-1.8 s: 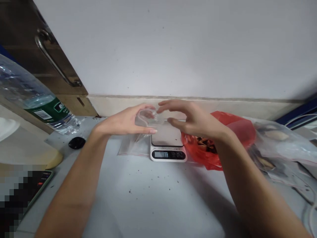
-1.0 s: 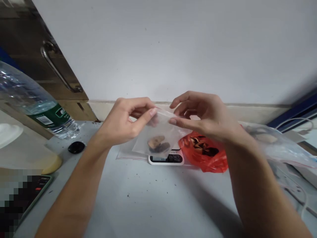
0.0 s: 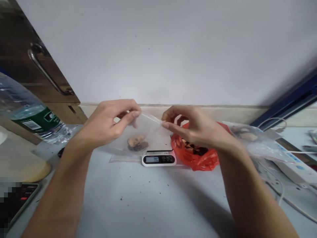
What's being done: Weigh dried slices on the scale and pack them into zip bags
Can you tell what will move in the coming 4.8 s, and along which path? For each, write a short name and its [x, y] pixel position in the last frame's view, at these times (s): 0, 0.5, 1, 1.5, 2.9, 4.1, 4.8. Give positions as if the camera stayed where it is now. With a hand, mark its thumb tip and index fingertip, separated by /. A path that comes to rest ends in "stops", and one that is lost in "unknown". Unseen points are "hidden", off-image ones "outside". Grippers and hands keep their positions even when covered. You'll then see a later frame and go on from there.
clear zip bag with dried slices: [142, 135] [141, 134] [198, 133] [262, 141] [256, 142] stops
handful of dried slices: hidden hidden hidden hidden hidden [196, 139] [170, 131]
left hand: [140, 112]/[137, 123] [133, 112]/[130, 121] [210, 111]/[204, 118] [208, 137]/[202, 144] [179, 136]/[178, 140] [159, 137]/[163, 138] [147, 135]/[147, 131]
right hand: [160, 125]/[163, 128] [164, 131]/[170, 138] [191, 135]/[188, 141] [247, 146]/[239, 129] [188, 146]/[188, 148] [199, 148]/[190, 146] [176, 138]/[165, 137]

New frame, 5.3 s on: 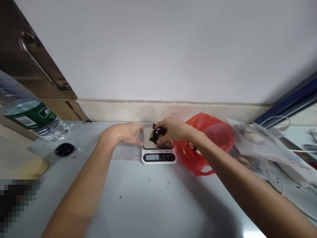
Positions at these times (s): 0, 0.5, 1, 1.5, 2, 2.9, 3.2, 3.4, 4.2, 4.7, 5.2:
clear zip bag: [126, 151] [126, 151] [126, 151] [126, 151] [126, 151] [127, 131] [131, 129] [140, 128] [139, 127] [139, 133] [138, 130]
handful of dried slices: [159, 134] [161, 138] [161, 138] [161, 138] [161, 138] [161, 138] [161, 138] [161, 138] [159, 134] [158, 128] [140, 127]
left hand: [142, 144]/[141, 137] [144, 141]/[142, 136] [155, 141]/[154, 137] [162, 143]/[162, 146] [140, 140]/[140, 141] [134, 128]/[133, 121] [133, 119]/[129, 112] [145, 114]/[141, 104] [144, 136]/[142, 117] [145, 141]/[145, 125] [149, 135]/[148, 120]
right hand: [160, 142]/[154, 136] [162, 127]/[156, 129] [207, 140]/[202, 150] [197, 147]/[191, 150] [196, 136]/[204, 144] [155, 121]/[149, 121] [142, 124]/[147, 132] [150, 123]/[144, 119] [154, 140]/[159, 133] [161, 133]/[157, 130] [154, 123]/[143, 115]

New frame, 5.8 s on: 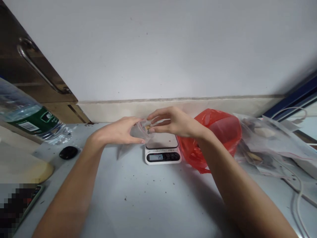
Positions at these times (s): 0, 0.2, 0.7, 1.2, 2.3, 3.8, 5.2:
clear zip bag: [137, 134] [133, 131] [131, 134] [138, 125] [154, 135] [158, 131] [278, 137]
handful of dried slices: hidden hidden hidden [139, 137] [150, 145] [153, 144] hidden
left hand: [147, 140]/[149, 128] [141, 137]/[142, 121] [138, 139]/[142, 124] [146, 129]/[147, 107] [156, 111]/[150, 116] [144, 113]/[141, 119] [221, 136]/[225, 138]
right hand: [152, 129]/[147, 127] [159, 125]/[148, 125] [159, 129]/[150, 127] [160, 118]/[147, 117] [156, 117]/[161, 121] [177, 114]/[181, 118] [271, 128]/[256, 114]

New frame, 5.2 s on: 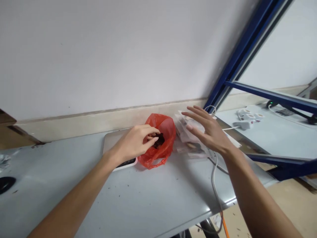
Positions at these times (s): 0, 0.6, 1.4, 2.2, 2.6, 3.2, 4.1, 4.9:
left hand: [155, 138]/[160, 138] [104, 153]/[110, 145] [91, 156]/[94, 162] [101, 157]/[110, 149] [108, 163]/[108, 160] [104, 166]/[100, 166] [107, 167]/[104, 170] [159, 134]/[159, 133]
right hand: [182, 127]/[178, 117] [130, 140]/[131, 144] [145, 144]/[142, 149] [144, 142]/[137, 145] [142, 144]/[137, 147] [142, 145]/[137, 147] [142, 144]/[137, 147] [199, 116]/[198, 115]

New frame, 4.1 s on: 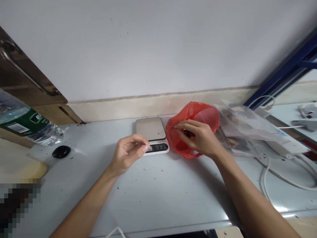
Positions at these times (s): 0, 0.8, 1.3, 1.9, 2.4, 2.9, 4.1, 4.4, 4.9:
clear zip bag: [245, 121] [249, 116] [247, 107] [165, 93] [138, 102] [148, 118] [149, 117] stops
handful of dried slices: hidden hidden [228, 95] [145, 102] [125, 105] hidden hidden hidden [146, 129]
left hand: [150, 147]/[147, 150] [213, 119]/[210, 118] [209, 123]/[206, 120] [153, 91]/[143, 93] [129, 94]/[121, 92] [158, 119]/[154, 123] [154, 119]/[155, 127] [150, 121]/[154, 126] [139, 115]/[141, 119]
right hand: [180, 130]/[173, 133] [257, 104]/[255, 102] [251, 103]/[246, 103] [178, 90]/[181, 95] [155, 103]/[157, 105] [146, 115]/[158, 117] [151, 120]/[154, 119] [152, 119]/[160, 115] [167, 110]/[171, 103]

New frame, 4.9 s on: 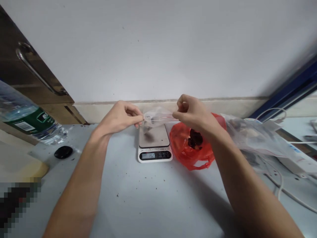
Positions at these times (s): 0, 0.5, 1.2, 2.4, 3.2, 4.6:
clear zip bag: [156, 124] [157, 126] [162, 120] [207, 120] [141, 108] [127, 146]
handful of dried slices: [150, 134] [150, 134] [150, 123] [197, 140] stops
left hand: [144, 121]/[146, 125] [159, 123]/[158, 114] [156, 131]/[161, 105] [184, 107]/[216, 98] [133, 119]/[119, 80] [150, 129]/[153, 127]
right hand: [173, 117]/[178, 111] [170, 129]/[158, 116] [172, 133]/[164, 111] unknown

